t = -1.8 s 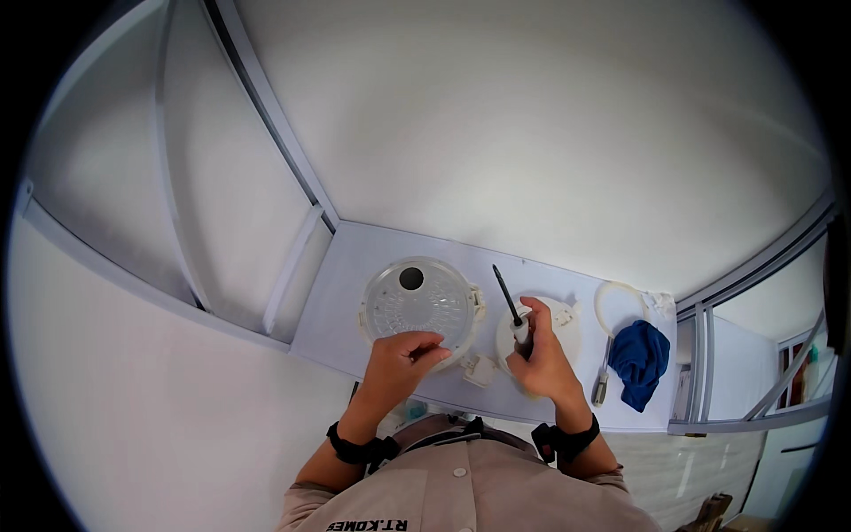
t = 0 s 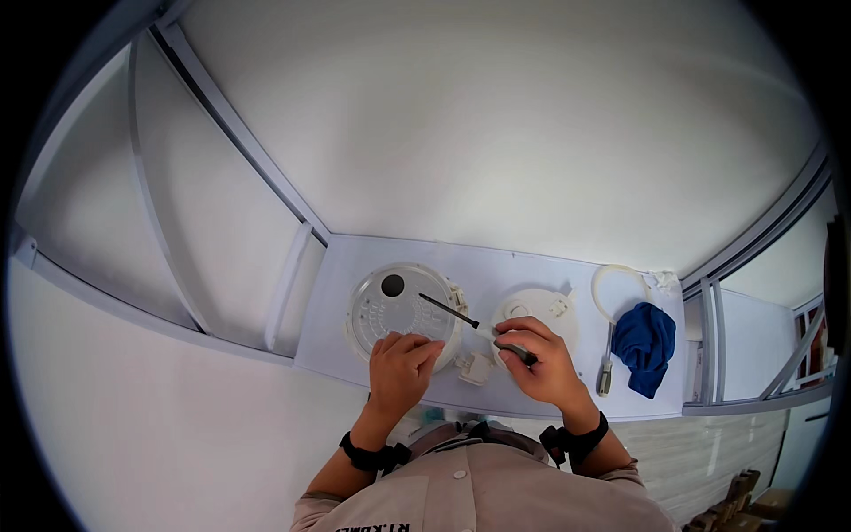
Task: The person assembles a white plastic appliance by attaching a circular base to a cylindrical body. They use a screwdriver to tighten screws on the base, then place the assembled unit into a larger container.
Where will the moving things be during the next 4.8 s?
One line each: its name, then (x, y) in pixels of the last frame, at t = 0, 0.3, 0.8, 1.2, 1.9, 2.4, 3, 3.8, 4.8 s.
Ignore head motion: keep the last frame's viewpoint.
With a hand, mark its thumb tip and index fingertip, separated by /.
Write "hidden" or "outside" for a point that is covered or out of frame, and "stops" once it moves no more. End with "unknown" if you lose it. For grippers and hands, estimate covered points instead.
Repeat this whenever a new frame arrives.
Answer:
grey and white handled screwdriver with black shaft: (483, 330) (483, 327) (484, 323) (489, 321) (510, 341) (480, 338) (454, 345) (436, 343) (442, 337)
right hand: (503, 354)/(499, 341) (502, 349)/(499, 338) (504, 347)/(500, 334) (524, 356)/(507, 331) (529, 361)/(550, 309) (497, 349)/(510, 299) (458, 355)/(454, 296) (445, 357)/(425, 302) (445, 345)/(444, 293)

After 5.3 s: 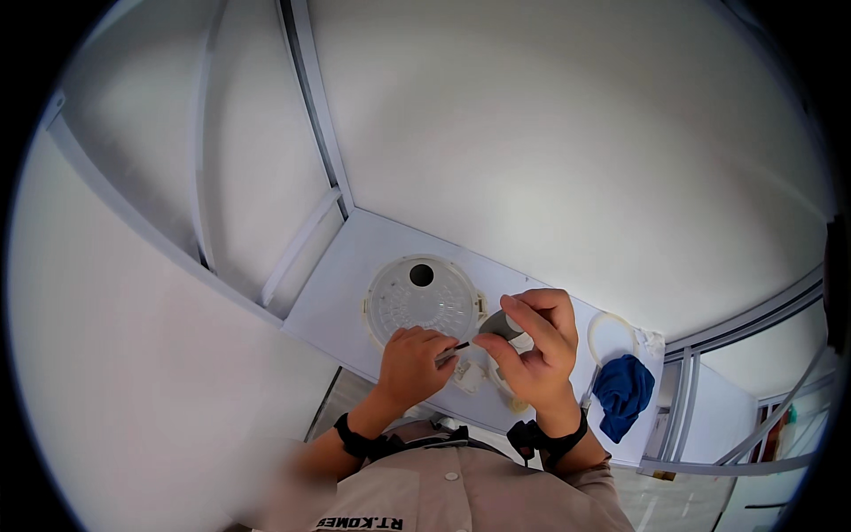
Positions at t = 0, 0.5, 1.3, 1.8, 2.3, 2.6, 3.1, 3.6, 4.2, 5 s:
grey and white handled screwdriver with black shaft: (487, 331) (481, 336) (486, 331) (477, 332) (479, 339) (472, 345) (478, 339) (478, 331) (481, 329) (485, 332)
left hand: (454, 357)/(454, 343) (471, 349)/(469, 325) (468, 349)/(476, 312) (461, 349)/(465, 319) (456, 358)/(456, 338) (454, 359)/(455, 340) (454, 358)/(454, 343) (455, 358)/(454, 347) (457, 360)/(452, 347) (431, 346)/(450, 324)
right hand: (486, 341)/(499, 297) (487, 344)/(492, 306) (477, 342)/(506, 295) (477, 356)/(489, 300) (461, 351)/(489, 295) (469, 375)/(473, 325) (469, 356)/(486, 316) (482, 342)/(485, 313) (476, 350)/(486, 315) (483, 344)/(492, 302)

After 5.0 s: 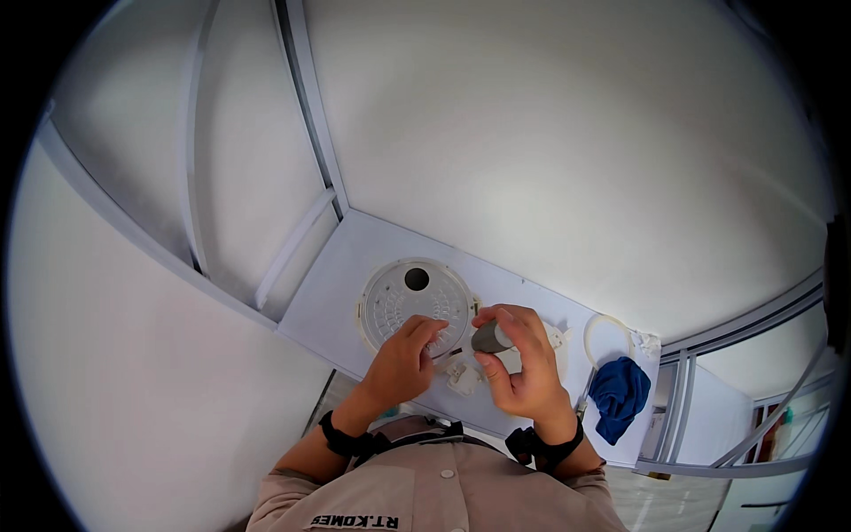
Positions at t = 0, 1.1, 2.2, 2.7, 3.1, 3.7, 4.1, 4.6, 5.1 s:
grey and white handled screwdriver with black shaft: (481, 340) (506, 349) (483, 350) (431, 360) (434, 368) (461, 392) (444, 380) (430, 354) (416, 357)
left hand: (427, 351)/(445, 328) (422, 342)/(420, 335) (378, 324)/(385, 324) (359, 311)/(364, 313) (361, 311)/(366, 313) (393, 364)/(395, 359) (398, 370)/(403, 359) stops
right hand: (479, 351)/(489, 311) (502, 359)/(534, 313) (513, 370)/(575, 346) (450, 392)/(503, 378) (445, 404)/(487, 398) (484, 412)/(556, 389) (453, 388)/(512, 363) (424, 359)/(462, 320) (404, 358)/(436, 323)

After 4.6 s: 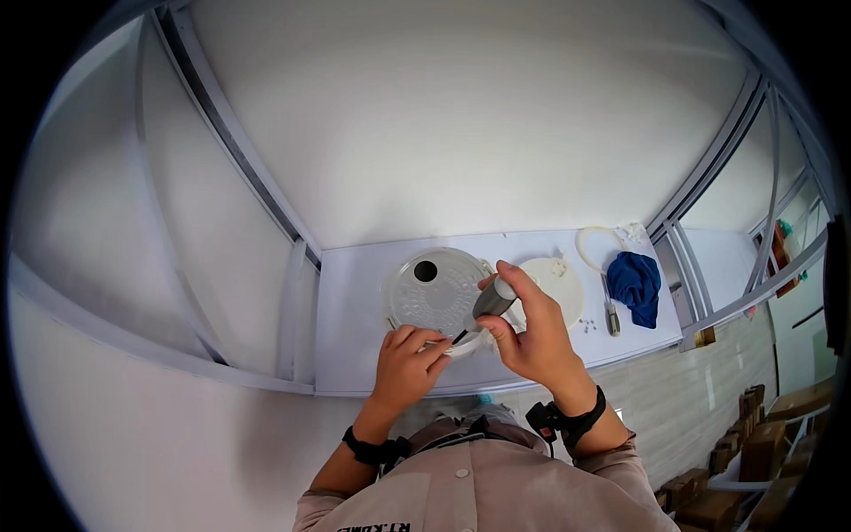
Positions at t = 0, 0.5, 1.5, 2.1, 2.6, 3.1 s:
grey and white handled screwdriver with black shaft: (481, 313) (473, 318) (466, 320) (464, 329) (470, 327) (473, 328)
left hand: (446, 360)/(448, 345) (447, 359)/(448, 344) (456, 345)/(454, 335) stops
right hand: (477, 322)/(493, 267) (462, 328)/(476, 277) (456, 332)/(454, 272) (456, 341)/(448, 295) (461, 338)/(455, 296) (466, 336)/(460, 296)

